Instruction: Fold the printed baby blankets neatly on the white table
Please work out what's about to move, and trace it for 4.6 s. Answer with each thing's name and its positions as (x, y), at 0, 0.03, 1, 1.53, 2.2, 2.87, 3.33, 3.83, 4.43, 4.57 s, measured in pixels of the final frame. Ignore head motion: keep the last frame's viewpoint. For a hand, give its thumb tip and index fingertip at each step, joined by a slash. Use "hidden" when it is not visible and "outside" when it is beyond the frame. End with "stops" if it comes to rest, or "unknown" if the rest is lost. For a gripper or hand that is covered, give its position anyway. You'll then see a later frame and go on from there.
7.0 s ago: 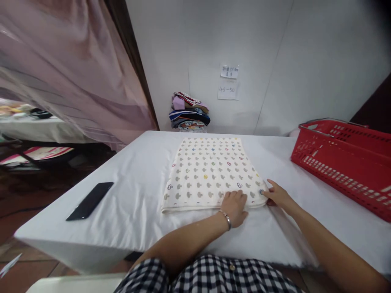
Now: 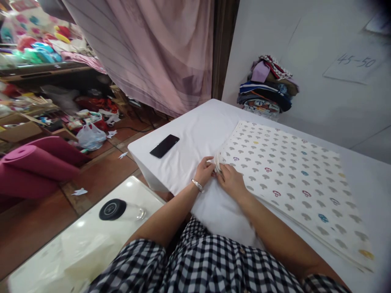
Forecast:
cream mushroom-print baby blanket: (286, 165) (286, 165) (287, 166) (287, 167) (269, 159) (279, 162) (277, 164) (279, 171) (284, 175) (284, 175)
left hand: (216, 165)/(214, 159) (216, 166)/(215, 159) (219, 164)/(215, 158) (215, 162)/(212, 158) (214, 162)/(209, 154) (214, 162)/(209, 154) (214, 163)/(209, 154) (216, 173)/(212, 160) (262, 209)/(260, 206) (264, 208)/(262, 206)
right hand: (219, 173)/(218, 165) (219, 173)/(218, 165) (221, 173)/(218, 165) (234, 188)/(229, 179) outside (357, 243)/(370, 261) (346, 247)/(364, 265) (374, 271)/(389, 281) (312, 239)/(304, 232) (312, 237)/(303, 230)

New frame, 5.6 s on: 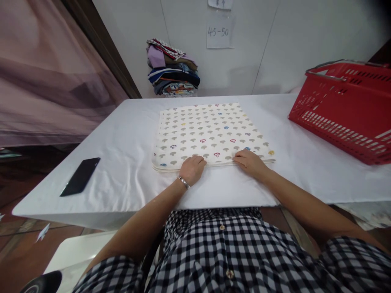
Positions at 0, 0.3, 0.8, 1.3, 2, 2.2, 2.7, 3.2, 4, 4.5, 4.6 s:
left hand: (202, 164)/(205, 167) (205, 167)/(205, 166) (204, 162)/(203, 164) (203, 160)/(202, 163) (205, 161)/(204, 162) (204, 161)/(203, 162) (218, 166)/(217, 168) (223, 164)/(222, 167) (224, 165)/(228, 158) (225, 159)/(224, 158) (225, 159)/(224, 158)
right hand: (236, 160)/(232, 162) (237, 162)/(232, 162) (237, 159)/(234, 162) (236, 158)/(233, 160) (234, 165)/(232, 162) (236, 159)/(232, 160) (235, 156)/(234, 158) (235, 157)/(232, 158) (234, 160)/(231, 160) (278, 161)/(274, 161) (278, 163)/(276, 164)

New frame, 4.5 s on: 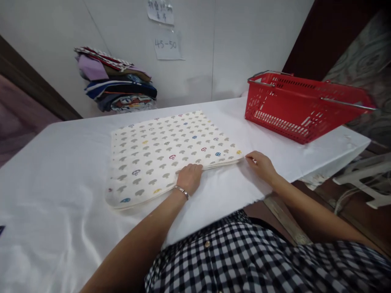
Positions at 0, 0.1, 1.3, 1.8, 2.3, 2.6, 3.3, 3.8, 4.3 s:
right hand: (247, 159)/(244, 160) (248, 161)/(247, 163) (247, 159)/(245, 155) (244, 157)/(244, 154) (243, 160)/(240, 157) (238, 162)/(237, 163) (233, 165)/(230, 167) (236, 166)/(234, 169) (221, 170)/(219, 170)

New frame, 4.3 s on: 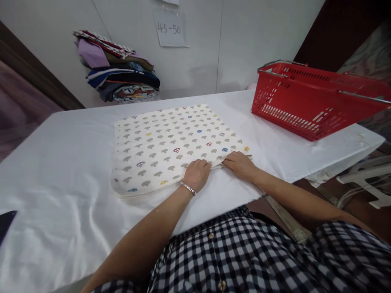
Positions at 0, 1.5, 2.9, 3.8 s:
cream mushroom-print baby blanket: (174, 142) (172, 142) (185, 143) (178, 141)
left hand: (209, 169)/(209, 168) (207, 168)/(210, 168) (214, 174)/(214, 173) (128, 200)/(131, 204)
right hand: (226, 164)/(223, 165) (250, 151)/(251, 157) unknown

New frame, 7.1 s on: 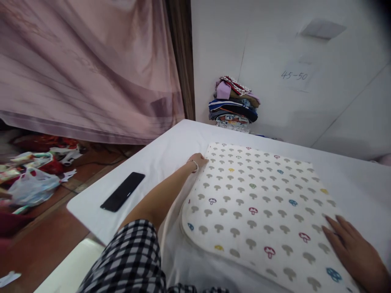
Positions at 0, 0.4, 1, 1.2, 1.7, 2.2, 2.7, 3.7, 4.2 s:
cream mushroom-print baby blanket: (258, 194) (258, 194) (258, 194) (258, 194) (258, 194) (258, 199) (260, 202) (266, 218) (275, 227)
left hand: (208, 161)/(203, 161) (203, 169)/(201, 169) (204, 176)/(202, 170) (209, 191)/(207, 179) (188, 224)/(194, 212) (181, 228)/(195, 222) (185, 229)/(199, 224) (177, 256)/(189, 253) (181, 225)/(187, 223)

